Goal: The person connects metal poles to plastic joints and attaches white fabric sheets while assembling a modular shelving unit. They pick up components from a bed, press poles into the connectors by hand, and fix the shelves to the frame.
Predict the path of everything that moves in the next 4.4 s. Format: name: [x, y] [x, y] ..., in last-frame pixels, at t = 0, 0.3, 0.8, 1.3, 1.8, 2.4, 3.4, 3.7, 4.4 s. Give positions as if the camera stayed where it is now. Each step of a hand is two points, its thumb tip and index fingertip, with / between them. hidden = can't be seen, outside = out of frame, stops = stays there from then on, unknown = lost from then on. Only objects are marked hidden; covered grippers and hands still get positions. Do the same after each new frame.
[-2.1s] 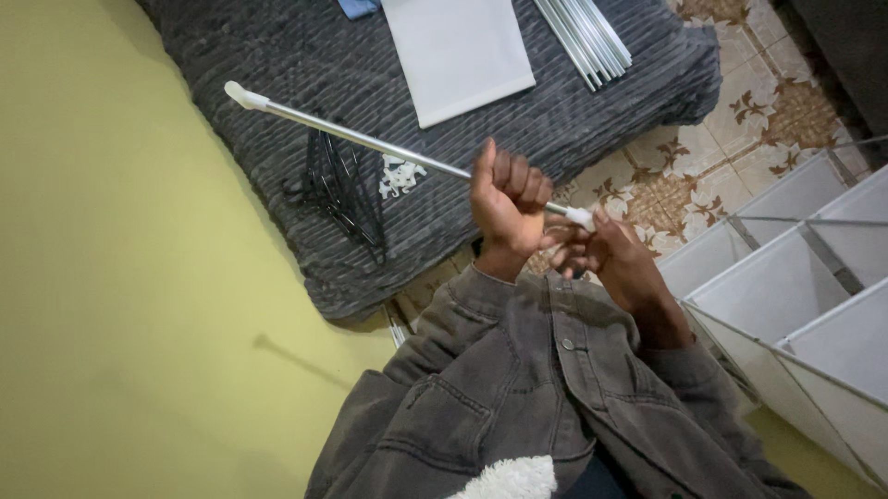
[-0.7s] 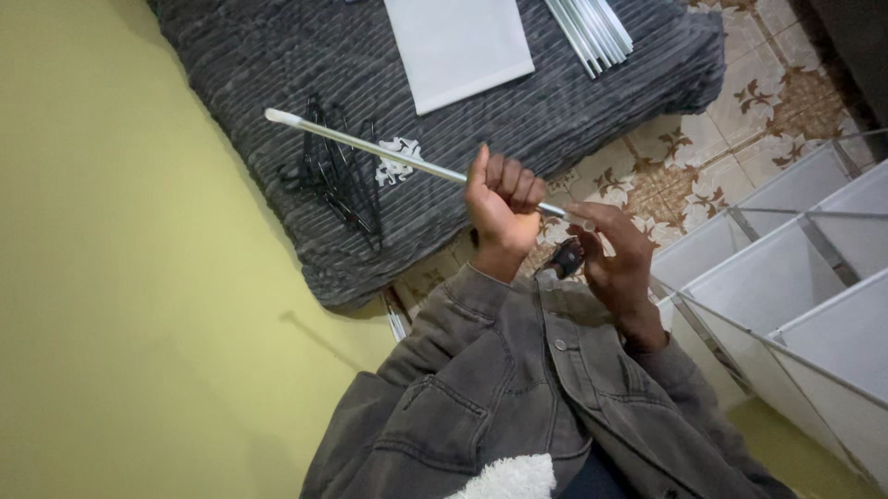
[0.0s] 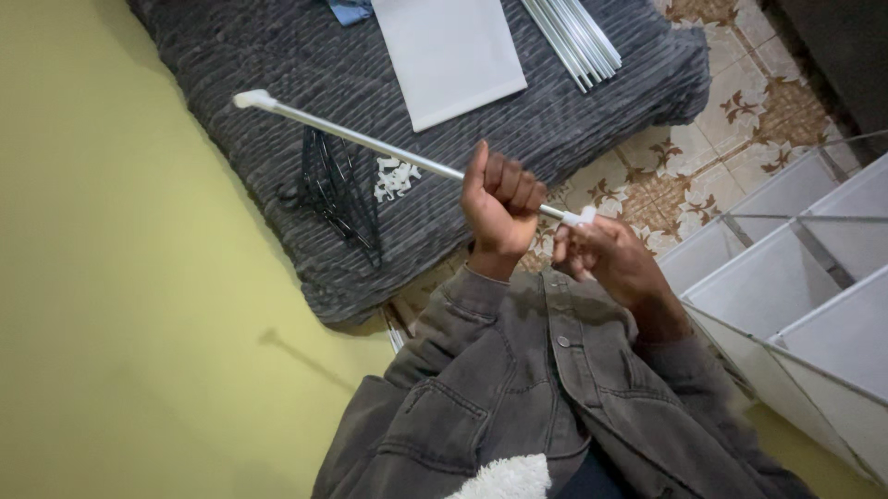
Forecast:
silver metal pole: [413, 159] [434, 159] [412, 150] [412, 145] [423, 152] [422, 148] [410, 146] [406, 152] [420, 156]
white plastic T-connector: [254, 100] [289, 102] [236, 84] [240, 71] [273, 92] [256, 69] [239, 82] [225, 96] [266, 100]
right hand: [579, 230]/[558, 244] [574, 222]/[569, 198] [592, 213]/[558, 234] [630, 199]/[569, 217] [573, 230]/[579, 213] [592, 220]/[574, 239] [573, 221]/[578, 201] [611, 197]/[552, 221] [582, 214]/[577, 195]

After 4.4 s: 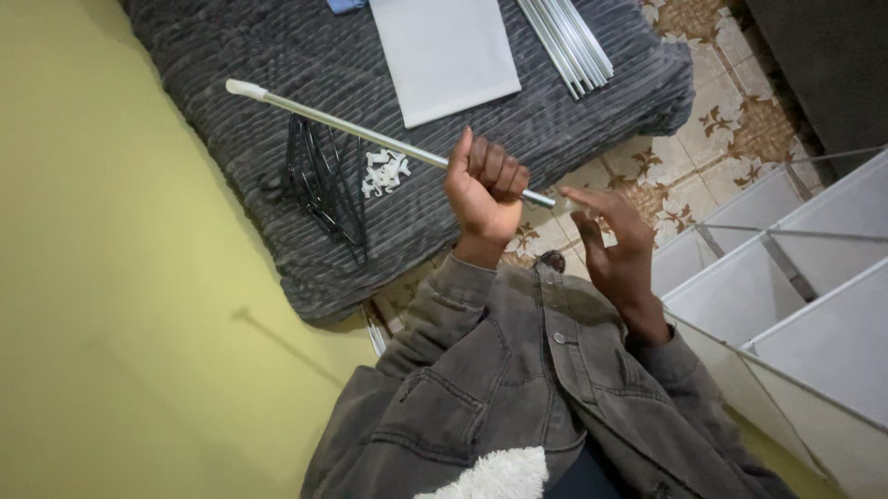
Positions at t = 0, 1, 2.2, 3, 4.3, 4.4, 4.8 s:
silver metal pole: [408, 150] [401, 100] [366, 118] [477, 105] [489, 128] [476, 140] [437, 108]
white plastic T-connector: [566, 204] [551, 176] [454, 107] [410, 103] stops
white plastic T-connector: [244, 89] [318, 10] [308, 35] [503, 7] [618, 130] [590, 146] [576, 172]
left hand: [460, 131]/[470, 177] [469, 148]/[480, 180] [409, 157]/[417, 181] [472, 147]/[463, 180] [429, 150]/[384, 147] [447, 146]/[430, 134] [474, 115]/[513, 109]
right hand: [572, 211]/[567, 191] [564, 180]/[555, 170] [479, 108]/[470, 117] [504, 116]/[503, 114] [643, 110]/[620, 122] [616, 131]/[597, 142] [595, 157]/[559, 159]

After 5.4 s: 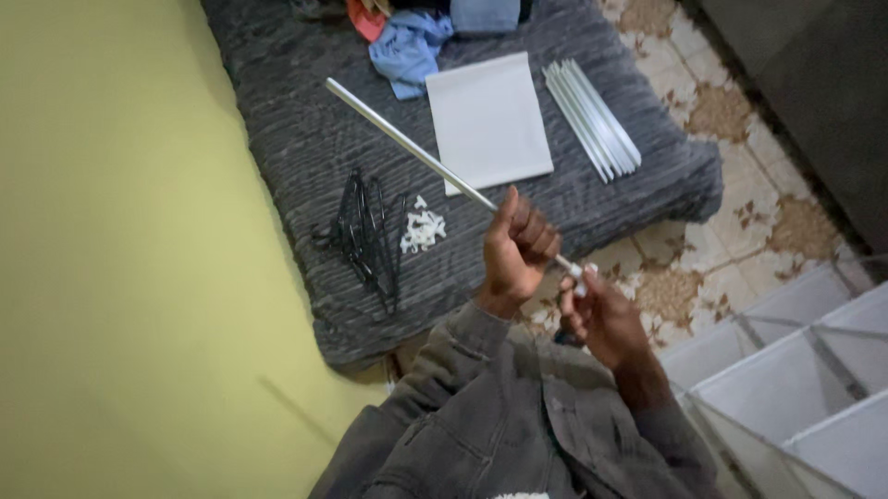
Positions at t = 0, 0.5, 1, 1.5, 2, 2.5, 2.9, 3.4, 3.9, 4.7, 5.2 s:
silver metal pole: [450, 177] [441, 205] [442, 206] [444, 202] [442, 197] [433, 188] [425, 190] [442, 177] [446, 186] [429, 187] [436, 190]
white plastic T-connector: [581, 274] [591, 272] [595, 263] [593, 266] [593, 263] [602, 274] [592, 264] [591, 269] stops
right hand: [595, 269]/[564, 285] [603, 255]/[578, 292] [603, 265]/[581, 274] [587, 277]/[581, 262] [585, 272]/[589, 254] [608, 251]/[612, 298] [609, 253]/[598, 278] [601, 272]/[582, 287] [574, 281]/[577, 268] [622, 249]/[572, 286] [606, 265]/[590, 289]

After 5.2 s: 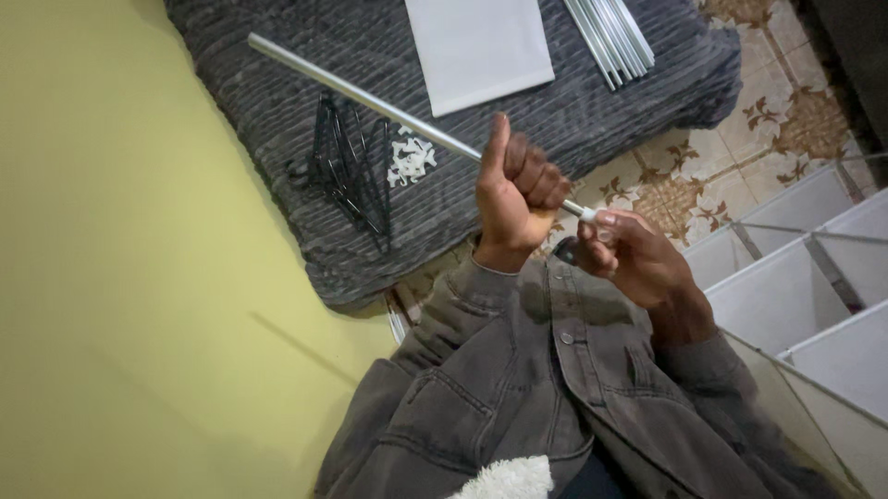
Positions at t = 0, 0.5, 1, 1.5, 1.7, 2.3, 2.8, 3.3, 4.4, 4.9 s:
silver metal pole: [419, 126] [438, 134] [422, 117] [416, 121] [434, 128] [425, 135] [412, 143] [433, 143] [427, 150] [440, 166]
white plastic T-connector: [594, 218] [592, 224] [595, 227] [592, 227] [600, 225] [592, 220] [594, 223] [596, 231] [579, 230] [569, 224]
left hand: [492, 122]/[500, 178] [497, 128]/[501, 176] [513, 132]/[508, 185] [501, 132]/[506, 184] [498, 128]/[505, 179] [487, 130]/[496, 176] [489, 141]/[501, 191] [492, 134]/[501, 184] [481, 139]/[491, 187] [469, 145]/[483, 185]
right hand: [611, 209]/[592, 236] [585, 228]/[592, 220] [637, 213]/[576, 221] [603, 212]/[606, 243] [601, 222]/[588, 248] [594, 236]/[580, 208] [611, 216]/[581, 240] [579, 239]/[564, 247] [596, 222]/[565, 241] [561, 233]/[562, 213]

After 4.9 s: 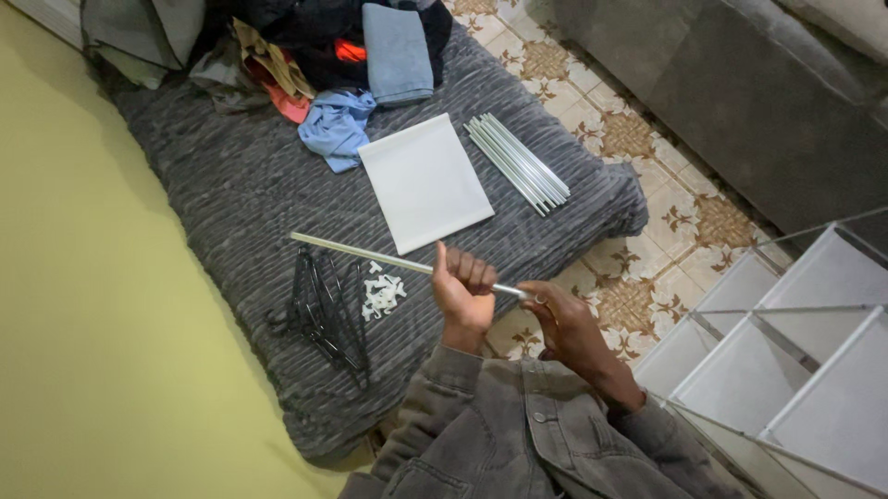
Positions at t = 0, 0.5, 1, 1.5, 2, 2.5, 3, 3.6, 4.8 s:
silver metal pole: [409, 265] [400, 259] [405, 222] [395, 226] [394, 228] [396, 228] [385, 241] [398, 252] [402, 249]
left hand: [432, 244]/[450, 275] [435, 245]/[452, 275] [476, 240]/[477, 277] [465, 248]/[473, 284] [454, 234]/[466, 275] [452, 232]/[464, 271] [453, 246]/[464, 285] [452, 251]/[465, 289] [459, 249]/[471, 288]
right hand: [525, 306]/[522, 289] [520, 316]/[516, 280] [535, 291]/[522, 305] [535, 291]/[529, 317] [539, 291]/[524, 313] [519, 306]/[521, 292] [539, 294]/[523, 333] [523, 318]/[517, 327] [540, 307]/[536, 327]

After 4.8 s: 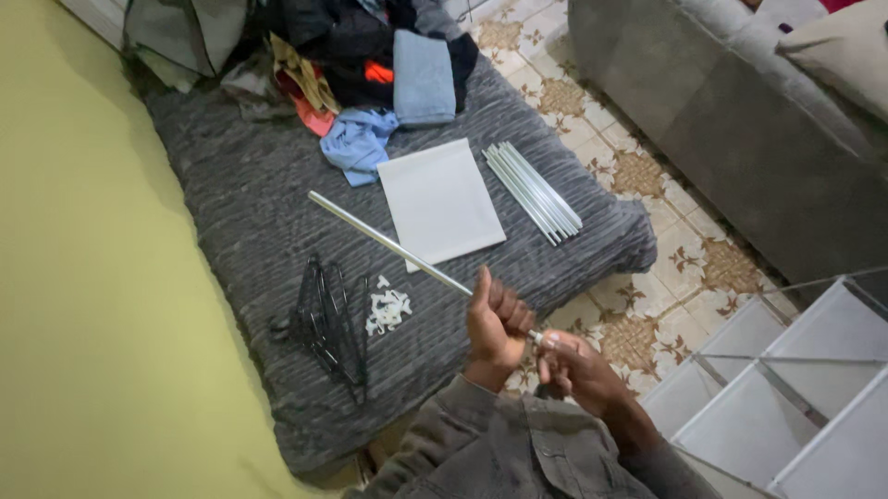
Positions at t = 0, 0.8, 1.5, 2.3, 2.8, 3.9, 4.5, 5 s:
silver metal pole: [423, 266] [398, 287] [407, 273] [492, 245] [465, 238] [469, 247] [439, 279] [507, 224]
white plastic T-connector: [542, 338] [552, 327] [577, 307] [573, 305] hidden [415, 259] stops
left hand: [479, 271]/[487, 311] [462, 278]/[480, 313] [469, 273]/[484, 306] [531, 303]/[554, 299] [516, 292]/[531, 286] [446, 305]/[469, 300] [489, 313]/[497, 315] [509, 284]/[513, 283]
right hand: [553, 337]/[548, 356] [571, 315]/[545, 359] [567, 330]/[559, 333] [544, 321]/[542, 324] [526, 339]/[525, 330] [519, 317]/[513, 318] [516, 332]/[511, 332] [552, 285]/[547, 285]

